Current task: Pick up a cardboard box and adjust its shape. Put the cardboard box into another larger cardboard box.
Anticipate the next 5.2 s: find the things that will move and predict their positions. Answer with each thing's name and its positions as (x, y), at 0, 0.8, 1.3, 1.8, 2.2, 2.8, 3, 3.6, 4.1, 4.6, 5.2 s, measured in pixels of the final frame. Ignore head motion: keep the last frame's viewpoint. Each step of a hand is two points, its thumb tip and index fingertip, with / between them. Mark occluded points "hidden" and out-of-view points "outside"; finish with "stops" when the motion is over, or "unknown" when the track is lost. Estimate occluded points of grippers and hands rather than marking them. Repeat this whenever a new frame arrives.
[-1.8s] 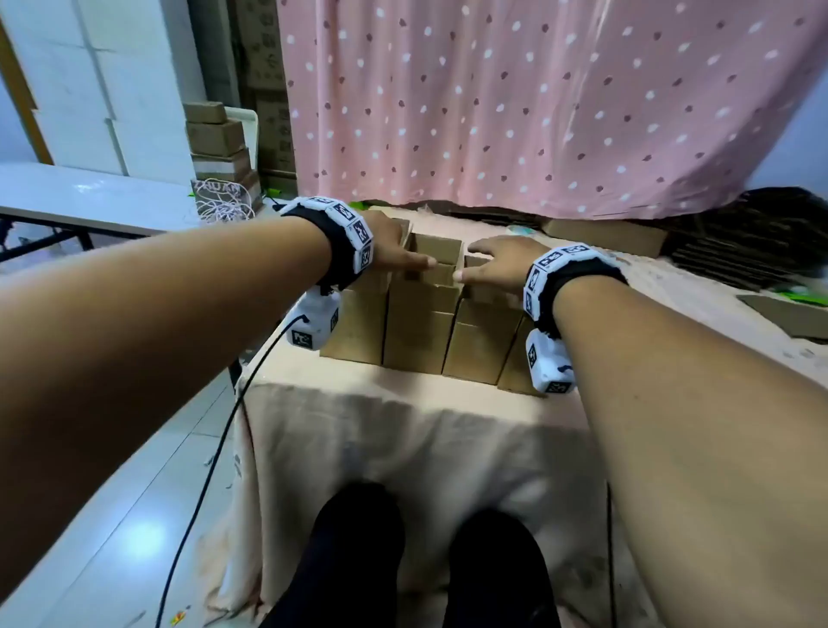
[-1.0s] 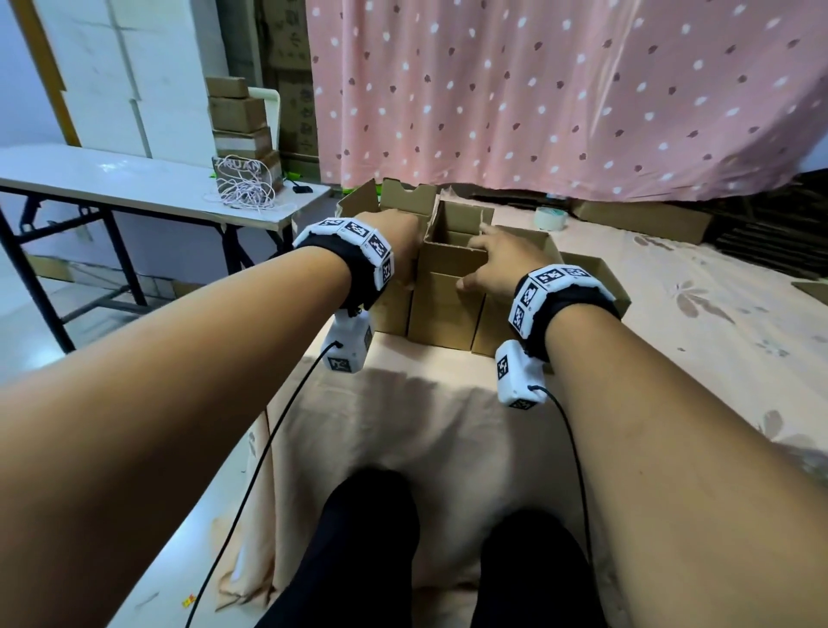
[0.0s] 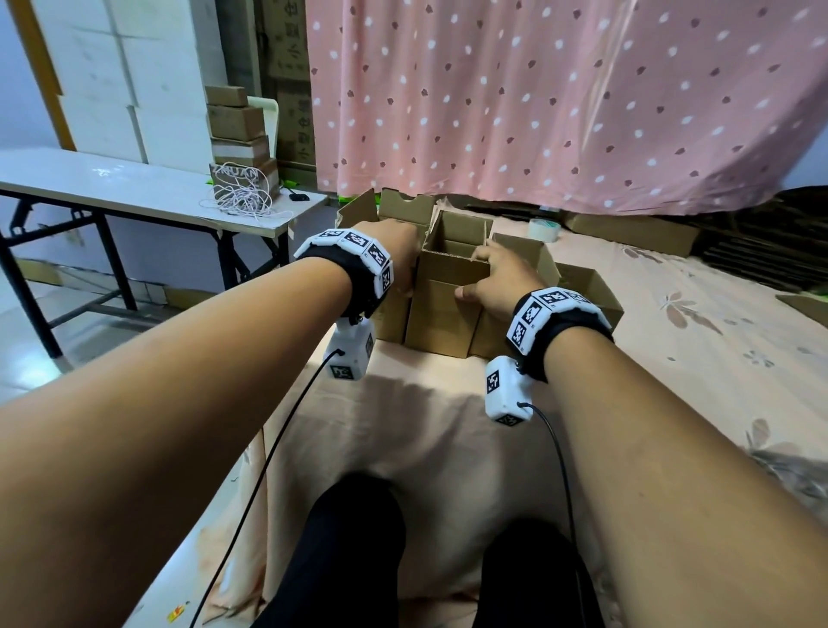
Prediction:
large open cardboard box: (389, 294) (389, 294) (389, 294) (389, 294) (389, 294) (389, 294) (386, 270) (380, 276) (386, 267) (387, 271) (388, 279)
medium cardboard box with torn flap: (448, 285) (448, 285) (459, 254) (469, 191) (468, 146) (408, 110) (379, 115) (365, 115) (365, 56) (393, 95) (398, 121)
left hand: (411, 276)/(401, 267) (410, 278)/(404, 264) (406, 280)/(397, 266) (451, 275)/(415, 225) (501, 213)/(426, 184) (422, 176)/(358, 148) (391, 175)/(323, 156) (378, 173)/(314, 159) (383, 119)/(320, 112) (374, 165)/(345, 153) (362, 171)/(358, 180)
right hand: (457, 293)/(470, 279) (455, 293)/(461, 271) (482, 236)/(484, 222) (492, 172)/(501, 161) (495, 125)/(491, 116) (466, 161)/(451, 139) (443, 202)/(422, 181) (403, 219)/(395, 225) (367, 242)/(357, 241) (383, 217)/(379, 225) (448, 197)/(442, 197)

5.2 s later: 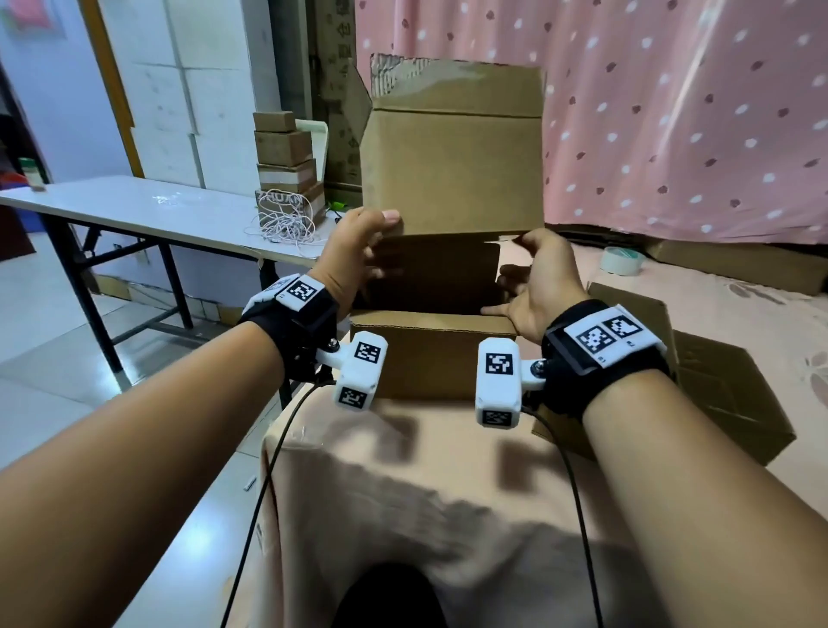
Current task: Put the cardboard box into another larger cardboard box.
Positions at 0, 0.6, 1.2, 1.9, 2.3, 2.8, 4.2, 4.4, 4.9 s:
medium cardboard box with torn flap: (453, 153) (473, 169) (460, 189) (451, 212) (451, 216) (449, 218) (445, 237) (449, 244) (448, 247)
left hand: (402, 219)/(398, 224) (404, 236)/(409, 236) (407, 198)/(403, 227) (397, 223)/(403, 241) (388, 228)/(399, 241) (388, 230)/(400, 236) (378, 263)/(382, 250) (383, 270)/(384, 245) (379, 280)/(377, 236)
right hand: (515, 244)/(505, 240) (527, 211)/(515, 229) (494, 236)/(514, 228) (518, 211)/(513, 221) (506, 229)/(497, 231) (499, 232)/(498, 228) (498, 249)/(494, 231) (505, 267)/(498, 252) (512, 263)/(498, 259)

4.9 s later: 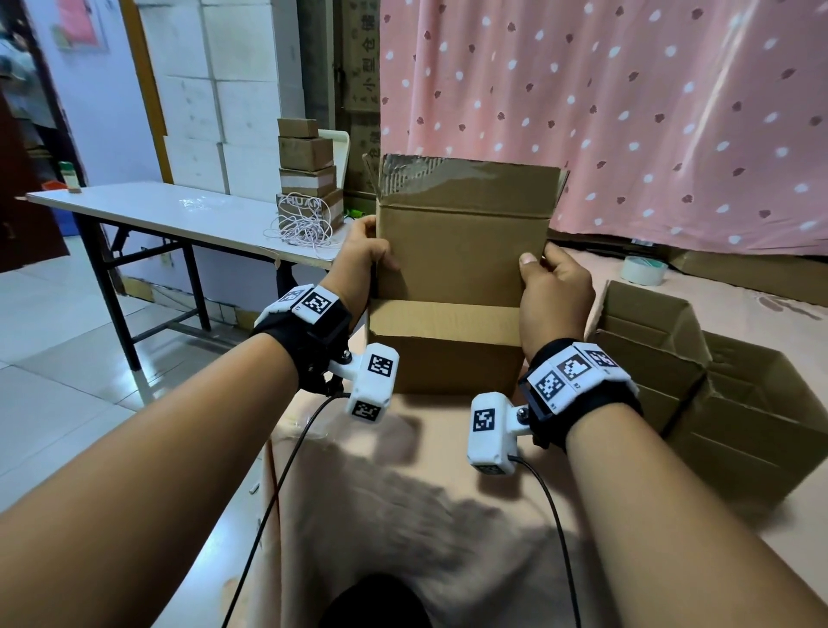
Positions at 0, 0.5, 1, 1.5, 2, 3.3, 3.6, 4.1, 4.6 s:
medium cardboard box with torn flap: (463, 238) (462, 240) (463, 242) (463, 243) (461, 245) (456, 256) stops
left hand: (392, 268)/(391, 228) (412, 219)/(406, 218) (395, 193)/(375, 197) (404, 195)/(375, 181) (401, 209)/(387, 199) (405, 238)/(392, 233) (405, 239)/(397, 235) (408, 242)/(398, 231) (407, 248)/(398, 235)
right hand: (529, 256)/(514, 252) (524, 240)/(524, 264) (493, 242)/(573, 209) (486, 250)/(580, 210) (484, 253)/(555, 222) (472, 260)/(559, 202) (490, 248)/(556, 206) (492, 250)/(541, 212) (491, 253)/(533, 219)

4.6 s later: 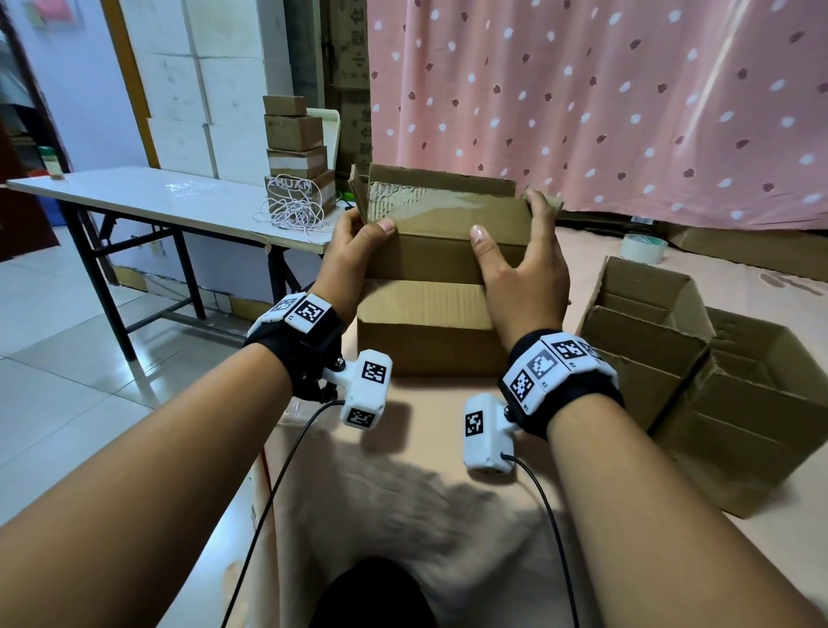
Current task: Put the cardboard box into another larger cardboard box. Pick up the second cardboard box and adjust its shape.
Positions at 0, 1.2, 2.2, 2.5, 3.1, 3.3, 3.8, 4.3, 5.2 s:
medium cardboard box with torn flap: (444, 237) (431, 247) (420, 253) (419, 250) (424, 239) (438, 239) (456, 234) (491, 240) (491, 240)
smaller open cardboard box: (642, 335) (642, 335) (642, 335) (642, 335) (642, 335) (642, 335) (642, 335) (642, 335) (622, 377)
left hand: (395, 224)/(386, 212) (384, 248)/(344, 183) (381, 273)/(386, 214) (384, 272)/(387, 217) (358, 239)/(361, 225) (340, 258)/(361, 242) (363, 217)/(368, 190) (486, 277)/(467, 281) (643, 331)/(652, 312)
right hand: (483, 228)/(527, 190) (484, 236)/(507, 220) (494, 262)/(493, 267) (495, 264)/(492, 267) (512, 240)/(514, 271) (521, 266)/(509, 288) (511, 267)/(528, 231) (504, 283)/(538, 257) (656, 301)/(632, 289)

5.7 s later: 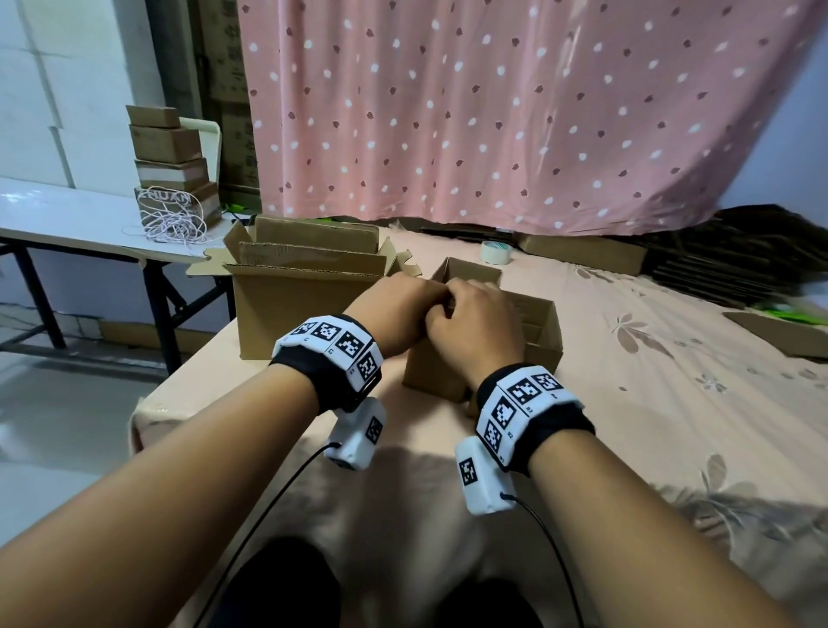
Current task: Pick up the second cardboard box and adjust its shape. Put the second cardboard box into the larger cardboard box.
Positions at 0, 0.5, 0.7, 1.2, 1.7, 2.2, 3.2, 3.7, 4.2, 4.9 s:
smaller open cardboard box: (449, 330) (448, 282) (448, 233) (450, 209) (443, 216) (466, 211) (450, 193) (392, 167) (330, 147) (341, 177)
left hand: (420, 315)/(440, 317) (432, 268)/(431, 268) (433, 234)/(426, 230) (429, 209)/(422, 205) (421, 220)/(419, 217) (425, 234)/(429, 188) (320, 251)/(334, 233) (337, 256)/(328, 240) (329, 246)/(355, 259) (306, 245)/(300, 232)
right hand: (438, 307)/(444, 311) (442, 289)/(475, 215) (420, 296)/(487, 215) (427, 276)/(507, 218) (423, 287)/(500, 228) (427, 276)/(516, 237) (410, 263)/(488, 232) (365, 234)/(433, 196) (334, 190)/(355, 194) (375, 221)/(380, 225)

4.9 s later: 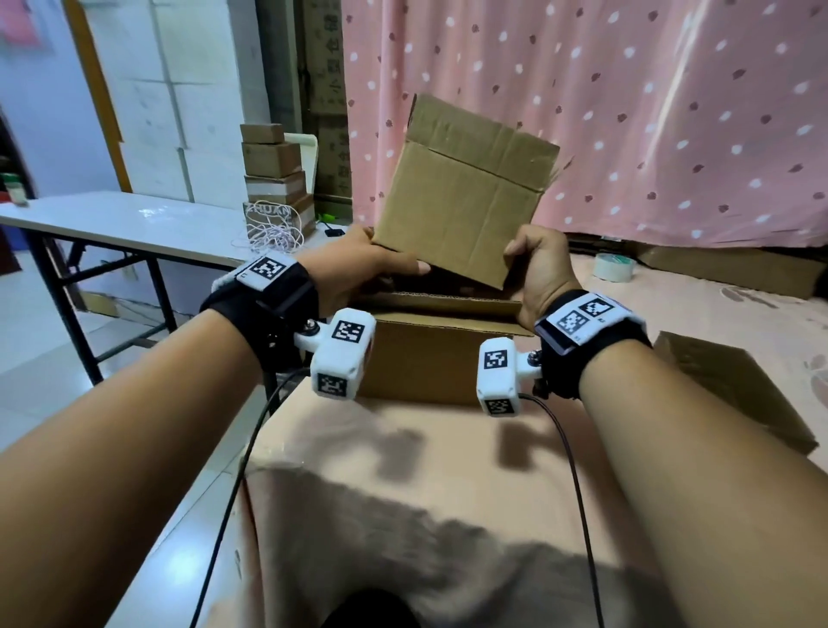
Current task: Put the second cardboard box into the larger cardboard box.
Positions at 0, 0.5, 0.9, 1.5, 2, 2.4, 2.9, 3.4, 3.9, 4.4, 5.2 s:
smaller open cardboard box: (466, 192) (458, 216) (458, 215) (458, 219) (443, 205) (443, 213) (441, 220) (431, 222) (432, 223) (438, 231) (447, 236)
left hand: (427, 274)/(418, 257) (419, 233)/(412, 248) (411, 210)/(396, 230) (383, 207)/(414, 223) (387, 198)/(396, 219) (379, 193)/(393, 212) (384, 202)/(392, 230) (368, 207)/(390, 227) (369, 204)/(385, 225) (376, 216)/(392, 227) (382, 217)/(382, 219)
right hand: (510, 246)/(523, 253) (503, 265)/(517, 277) (503, 265)/(516, 281) (505, 270)/(510, 287) (484, 234)/(478, 244) (481, 236)/(477, 240) (484, 243)/(474, 255) (474, 240)/(463, 246) (471, 249)/(463, 253) (476, 257)/(475, 262) (478, 227)/(477, 217)

